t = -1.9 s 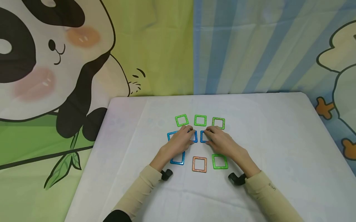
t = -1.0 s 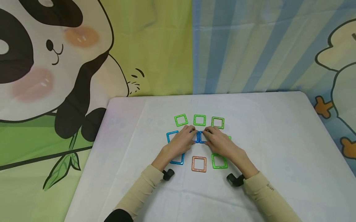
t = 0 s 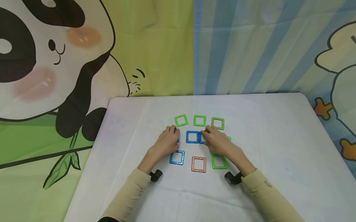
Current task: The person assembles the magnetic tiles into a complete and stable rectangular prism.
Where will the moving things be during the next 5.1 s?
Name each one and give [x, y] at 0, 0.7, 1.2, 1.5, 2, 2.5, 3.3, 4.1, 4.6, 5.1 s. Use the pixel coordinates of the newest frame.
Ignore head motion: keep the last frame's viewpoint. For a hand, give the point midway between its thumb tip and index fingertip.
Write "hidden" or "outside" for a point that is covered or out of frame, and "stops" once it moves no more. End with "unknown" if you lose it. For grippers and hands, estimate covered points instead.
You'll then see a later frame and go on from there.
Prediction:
blue square magnetic tile: [176, 138] [176, 137] [178, 136] [180, 135] [182, 134] [183, 133] [186, 133] stops
left hand: [176, 136] [174, 135] [178, 134] [179, 134] [182, 134] [184, 132] [187, 131] [186, 128] stops
right hand: [201, 138] [201, 138] [201, 138] [201, 138] [201, 138] [201, 137] [201, 138] [201, 137] [199, 142] [197, 151]

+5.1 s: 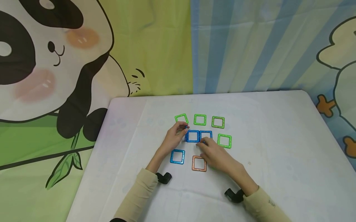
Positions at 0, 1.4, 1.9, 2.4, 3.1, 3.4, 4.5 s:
orange square magnetic tile: [199, 163] [199, 160] [197, 154] [194, 149] [191, 143] [191, 141] [192, 141]
right hand: [197, 151] [194, 155] [192, 151] [190, 148] [187, 142] [187, 141] [194, 139]

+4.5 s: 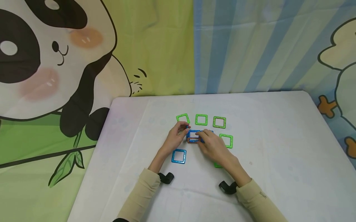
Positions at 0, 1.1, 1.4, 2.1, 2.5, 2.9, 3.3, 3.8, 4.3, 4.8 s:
green square magnetic tile: [218, 164] [218, 164] [218, 164] [219, 162] [218, 159] [215, 155] [213, 149] [209, 143] [206, 141] [206, 140]
right hand: [196, 139] [211, 150] [213, 153] [216, 156] [214, 154] [212, 149] [210, 145] [206, 141] [203, 139] [203, 140]

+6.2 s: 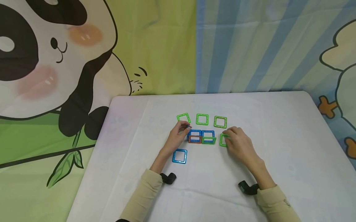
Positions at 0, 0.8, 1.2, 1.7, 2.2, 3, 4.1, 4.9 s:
green square magnetic tile: [226, 141] [226, 141] [226, 142] [227, 141] [223, 144] [223, 141] [221, 135] [219, 135]
right hand: [225, 137] [226, 137] [227, 137] [230, 135] [224, 142] [226, 140] [222, 135] [217, 134]

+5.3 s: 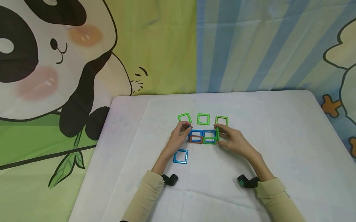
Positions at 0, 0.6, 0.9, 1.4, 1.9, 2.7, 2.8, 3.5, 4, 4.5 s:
blue square magnetic tile: [209, 136] [209, 136] [209, 136] [209, 136] [209, 140] [206, 146] [206, 146] [203, 149] stops
green square magnetic tile: [210, 141] [210, 141] [210, 141] [210, 141] [208, 144] [203, 149] [202, 149] [198, 152] stops
green square magnetic tile: [217, 135] [217, 135] [217, 135] [217, 135] [216, 141] [212, 150] [212, 150] [208, 155] stops
right hand: [215, 134] [214, 135] [214, 135] [214, 136] [214, 141] [212, 151] [211, 152] [208, 157] [210, 145] [210, 138]

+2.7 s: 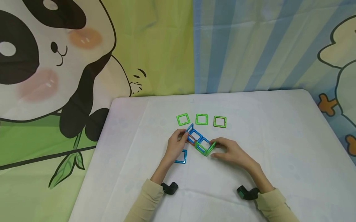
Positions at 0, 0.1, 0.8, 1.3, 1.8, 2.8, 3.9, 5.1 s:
green square magnetic tile: [210, 149] [210, 149] [207, 154] stops
green and orange square magnetic tile: [220, 121] [220, 121] [220, 121] [220, 121] [220, 121] [219, 122] [217, 123] [213, 126]
right hand: [210, 150] [209, 151] [206, 156] [208, 144] [208, 137] [215, 123] [216, 123] [212, 125]

